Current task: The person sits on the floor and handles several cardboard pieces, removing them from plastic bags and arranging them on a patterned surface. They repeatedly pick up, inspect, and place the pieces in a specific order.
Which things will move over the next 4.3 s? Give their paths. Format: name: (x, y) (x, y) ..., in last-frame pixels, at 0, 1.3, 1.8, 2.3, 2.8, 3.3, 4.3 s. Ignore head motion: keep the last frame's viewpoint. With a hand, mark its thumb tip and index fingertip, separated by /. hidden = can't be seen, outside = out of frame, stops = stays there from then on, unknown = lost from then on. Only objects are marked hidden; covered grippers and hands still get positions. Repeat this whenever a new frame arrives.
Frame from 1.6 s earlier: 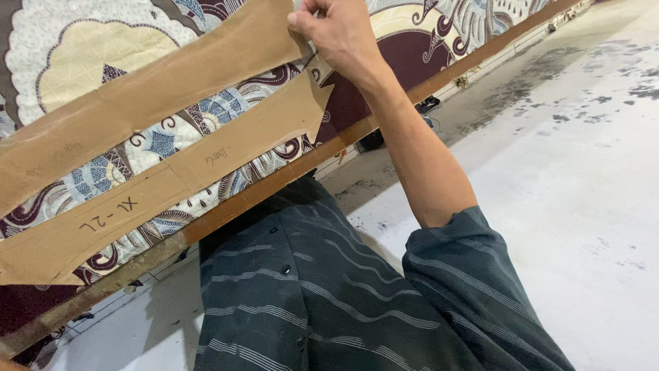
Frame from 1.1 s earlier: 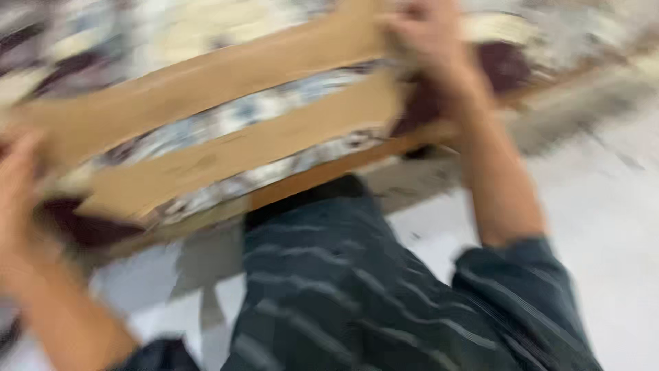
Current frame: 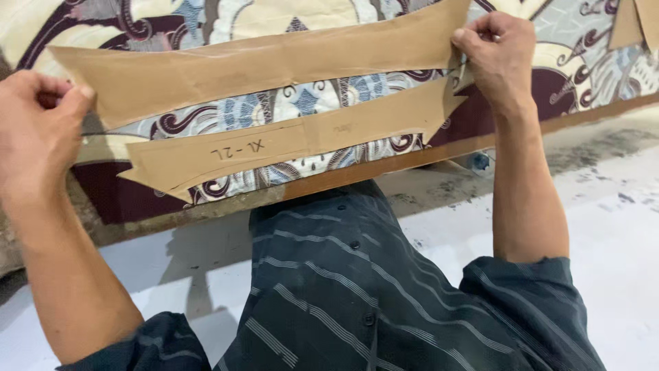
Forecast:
wide cardboard collar template: (285, 58) (295, 59) (298, 59) (299, 57) stops
right hand: (461, 38)/(463, 39) (470, 34)/(475, 44) (471, 31)/(474, 42) (473, 29)/(472, 31) (468, 24)/(471, 28) (469, 28)/(473, 33) (471, 26)/(474, 33)

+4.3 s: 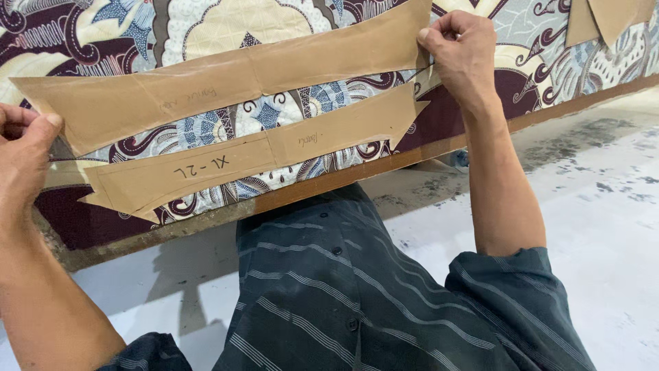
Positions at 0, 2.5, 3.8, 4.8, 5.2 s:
white tailor's chalk: hidden hidden outside (436, 120) (445, 112)
left hand: (55, 124)/(46, 128) (50, 134)/(45, 139) (147, 115)/(78, 100) (129, 190)/(89, 185) (106, 178)/(90, 184)
right hand: (425, 33)/(430, 40) (430, 31)/(437, 36) outside (402, 120)/(430, 105) (419, 113)/(434, 110)

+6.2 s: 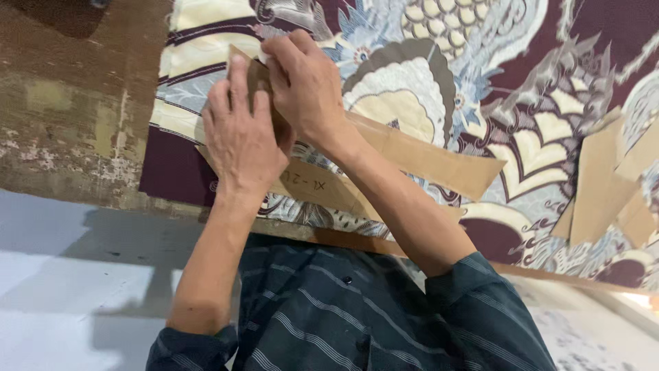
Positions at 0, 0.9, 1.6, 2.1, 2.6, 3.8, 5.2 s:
left hand: (285, 126)/(258, 90) (295, 121)/(245, 65) (310, 119)/(248, 73) (363, 142)/(321, 97) (401, 154)/(380, 124) (450, 180)/(463, 163) (494, 184)/(518, 165)
right hand: (272, 58)/(269, 49) (246, 60)/(246, 52) (325, 124)/(322, 96) (372, 142)/(367, 118) (404, 154)/(409, 131) (472, 171)/(483, 159) (511, 189)/(514, 188)

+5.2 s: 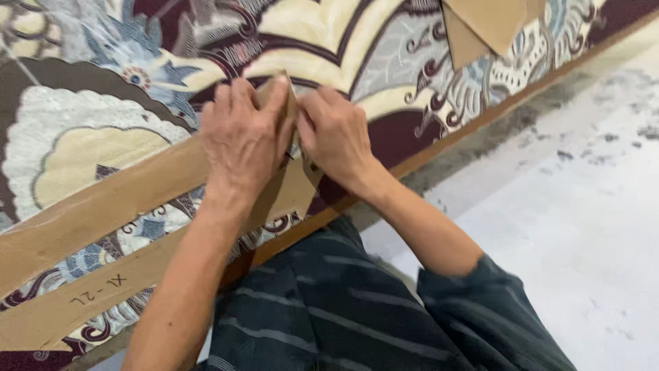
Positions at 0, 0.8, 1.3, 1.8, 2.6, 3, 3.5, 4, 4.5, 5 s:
wide cardboard collar template: (118, 201) (104, 202) (116, 201) stops
white tailor's chalk: hidden hidden hidden (181, 168) (58, 249) (3, 286) (64, 249) (122, 213) (66, 235) outside
left hand: (289, 112)/(281, 72) (234, 115)/(233, 98) (276, 144)/(264, 123) outside outside outside (41, 250)/(58, 224) (82, 250)/(92, 202) (180, 254)/(135, 202) (176, 246)/(128, 198)
right hand: (298, 110)/(300, 105) (321, 125)/(314, 124) (373, 21)/(380, 34) (187, 172)/(173, 157) outside (43, 293)/outside (107, 253)/(64, 255) (158, 215)/(127, 217) (227, 188)/(206, 178) (310, 140)/(298, 138)

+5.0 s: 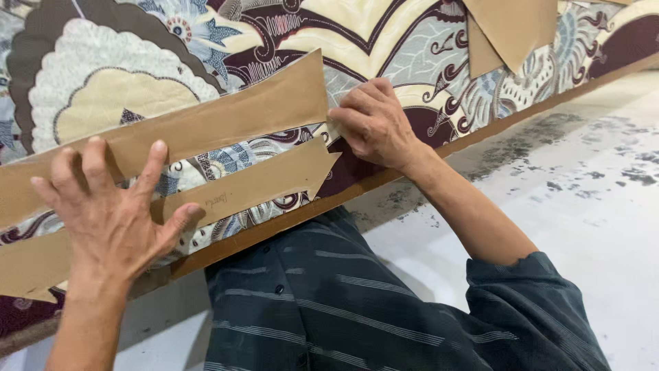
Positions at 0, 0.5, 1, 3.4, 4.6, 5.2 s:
narrow cardboard template marked XL-2L: (170, 213) (170, 213) (170, 213) (200, 204) (193, 191) (202, 189)
white tailor's chalk: (27, 179) outside hidden hidden (354, 145) (359, 141)
left hand: (194, 203)/(156, 147) (116, 220)/(32, 170) (100, 227)/(26, 180) outside outside outside
right hand: (342, 119)/(333, 112) outside outside (291, 183)/(295, 181) (331, 143)/(343, 145) (335, 134)/(343, 134)

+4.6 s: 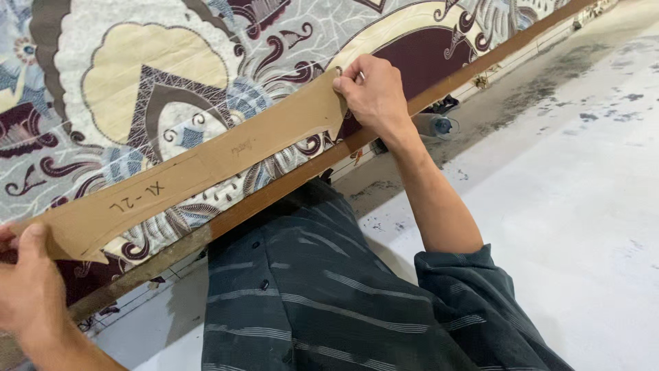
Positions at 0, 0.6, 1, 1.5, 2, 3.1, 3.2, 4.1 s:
white tailor's chalk: (360, 77) (365, 71) (368, 67) (370, 68) (368, 68) (371, 69) (371, 70) (378, 74)
left hand: (45, 238)/(28, 234) (33, 254)/(17, 254) (109, 244)/(51, 243) (112, 247)/(56, 239) (114, 248)/(62, 241) (83, 252)/(50, 244) (89, 251)/(53, 243) (94, 262)/(75, 249)
right hand: (336, 79)/(348, 80) (339, 69)/(347, 69) (339, 71)/(347, 74) (341, 71)/(348, 71) (339, 69)/(347, 73) (346, 73)/(352, 78) (344, 74)/(350, 78) (349, 75)/(362, 74)

